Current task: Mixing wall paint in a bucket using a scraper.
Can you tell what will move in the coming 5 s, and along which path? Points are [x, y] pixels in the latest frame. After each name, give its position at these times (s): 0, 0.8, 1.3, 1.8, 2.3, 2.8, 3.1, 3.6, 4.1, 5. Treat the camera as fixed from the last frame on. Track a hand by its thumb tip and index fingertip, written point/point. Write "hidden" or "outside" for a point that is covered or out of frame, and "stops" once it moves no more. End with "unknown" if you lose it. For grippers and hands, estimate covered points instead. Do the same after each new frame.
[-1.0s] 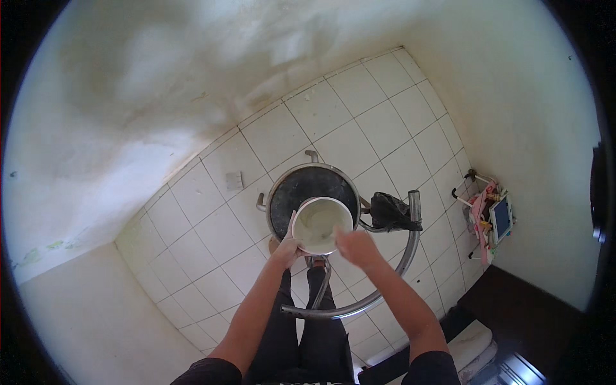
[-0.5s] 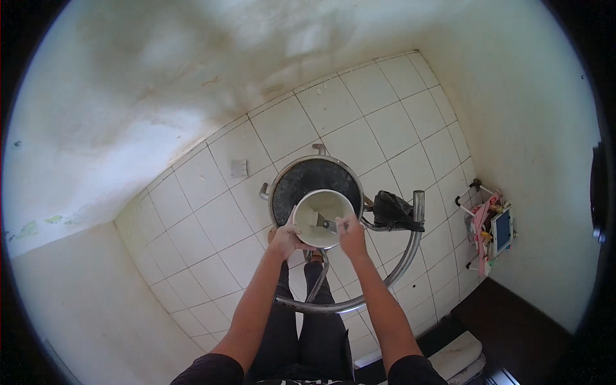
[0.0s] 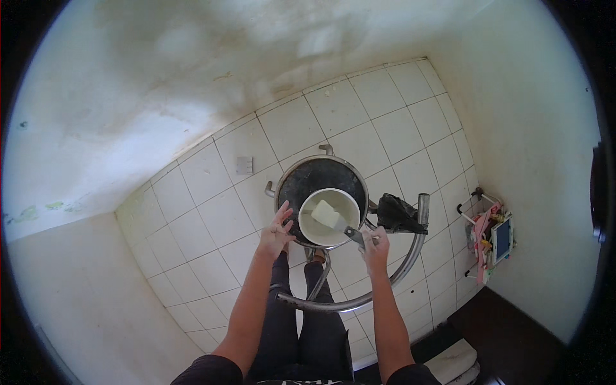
metal paint scraper: [342, 225] [344, 228] [326, 218] [335, 214] [344, 214] [354, 215] [353, 225] [338, 241] [341, 209] [334, 198]
left hand: [284, 230]/[286, 202] [284, 231]/[289, 208] [291, 208]/[304, 203] [306, 223]/[306, 208] [305, 223]/[306, 207] [301, 222]/[303, 206] [301, 222]/[301, 206] [303, 223]/[302, 209] [296, 221]/[294, 207] [300, 224]/[304, 211]
right hand: [364, 230]/[368, 238] [354, 248]/[361, 250] [332, 213]/[336, 218] [332, 212]/[337, 215] [343, 216]/[347, 216] [349, 220]/[354, 213] [354, 226]/[358, 221] [346, 238]/[350, 236] [352, 213]/[352, 218] [335, 203]/[339, 196]

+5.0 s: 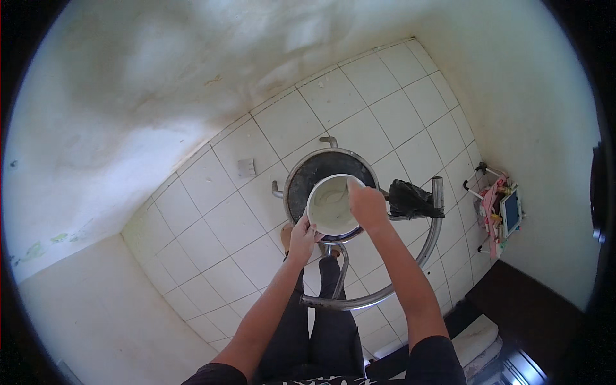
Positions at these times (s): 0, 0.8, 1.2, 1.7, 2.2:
metal paint scraper: [346, 192] [338, 214] [341, 210] [349, 195] [343, 194]
right hand: [348, 197]/[351, 190] [339, 216]/[341, 210] [344, 210]/[346, 204] [348, 203]/[348, 195] [341, 203]/[342, 194]

